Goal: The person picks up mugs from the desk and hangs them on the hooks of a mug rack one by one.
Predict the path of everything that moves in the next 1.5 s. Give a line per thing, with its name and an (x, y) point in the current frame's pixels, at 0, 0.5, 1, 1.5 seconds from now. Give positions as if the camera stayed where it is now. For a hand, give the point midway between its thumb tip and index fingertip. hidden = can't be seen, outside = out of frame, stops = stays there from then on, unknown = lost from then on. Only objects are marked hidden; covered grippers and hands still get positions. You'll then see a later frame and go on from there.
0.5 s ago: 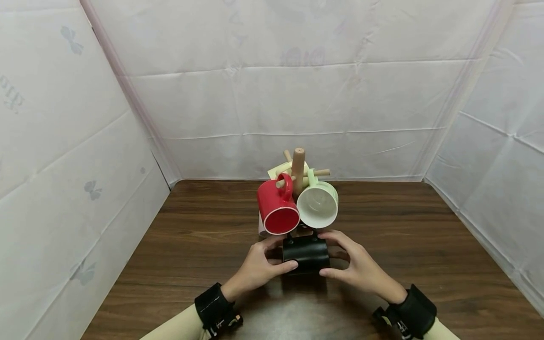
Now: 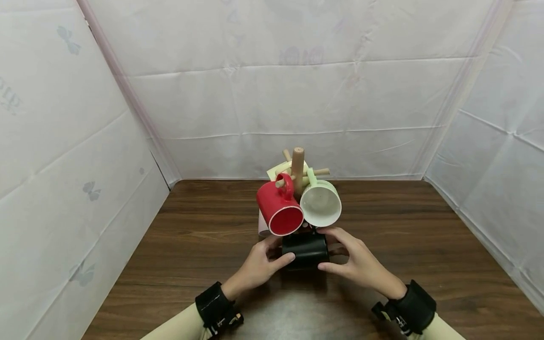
right hand: (312, 250) (312, 245) (312, 241) (315, 236)

